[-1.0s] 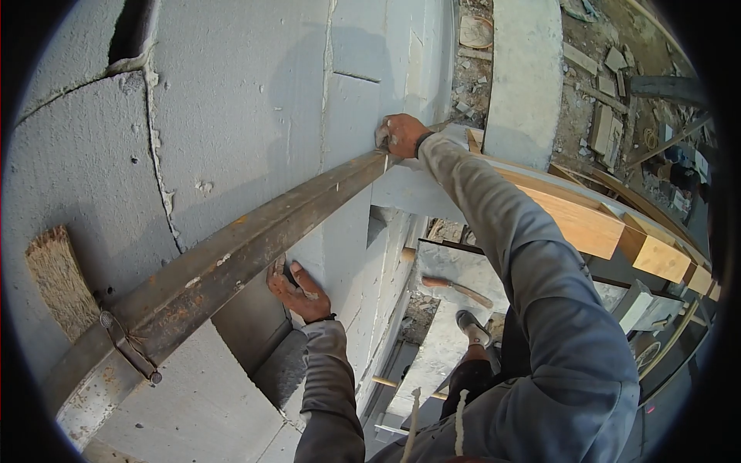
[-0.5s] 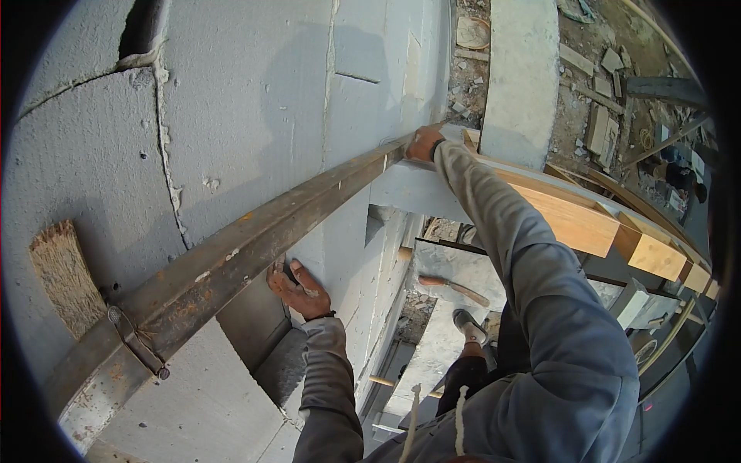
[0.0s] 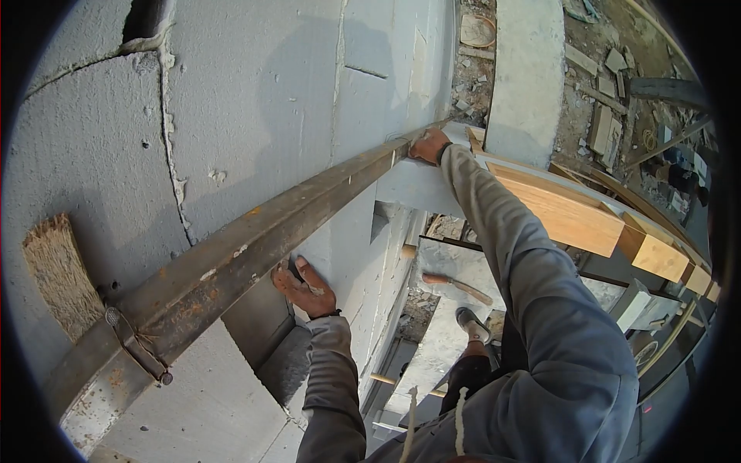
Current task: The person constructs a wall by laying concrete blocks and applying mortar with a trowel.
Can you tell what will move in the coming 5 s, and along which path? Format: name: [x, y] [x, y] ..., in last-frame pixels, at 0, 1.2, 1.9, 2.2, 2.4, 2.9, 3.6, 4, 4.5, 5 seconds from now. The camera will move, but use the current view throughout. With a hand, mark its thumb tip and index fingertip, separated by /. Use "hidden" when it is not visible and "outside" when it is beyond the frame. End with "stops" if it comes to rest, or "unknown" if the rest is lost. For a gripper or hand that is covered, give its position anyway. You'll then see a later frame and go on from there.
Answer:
left hand: [302, 262]/[292, 262] [304, 263]/[288, 257] [302, 264]/[290, 255] [300, 263]/[287, 253] [302, 265]/[288, 256] [395, 268]/[386, 255] [393, 197]/[375, 184] [388, 180]/[374, 168] [387, 176]/[377, 166] [389, 176]/[379, 163]
right hand: [410, 153]/[412, 149] [400, 138]/[388, 138] [395, 139]/[384, 137] [393, 140]/[382, 139] [380, 130]/[379, 138] [380, 122]/[379, 124] [380, 119]/[370, 124] [386, 126]/[372, 129] [376, 124]/[364, 130] [375, 129]/[373, 125]

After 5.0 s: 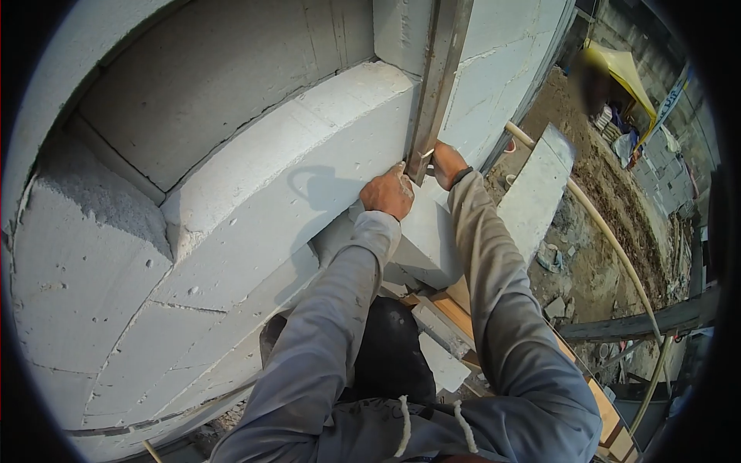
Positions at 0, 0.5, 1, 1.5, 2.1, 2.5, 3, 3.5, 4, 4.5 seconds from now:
small metal nail: hidden hidden hidden hidden hidden hidden [426, 182] [443, 150] [456, 122] [458, 107]
left hand: [404, 179]/[400, 167] [405, 179]/[400, 167] [402, 175]/[396, 162] [405, 177]/[402, 157] [406, 174]/[401, 162] [408, 172]/[401, 171] [418, 174]/[410, 172] [459, 176]/[453, 171] [411, 192]/[406, 179] [417, 185]/[409, 176]
right hand: [422, 140]/[413, 146] [429, 139]/[417, 151] [425, 135]/[422, 156] [421, 139]/[421, 157] [426, 140]/[419, 157] [430, 168]/[428, 176] [429, 190]/[429, 180] [438, 178]/[444, 176] [445, 124]/[450, 127] [450, 108]/[456, 112]

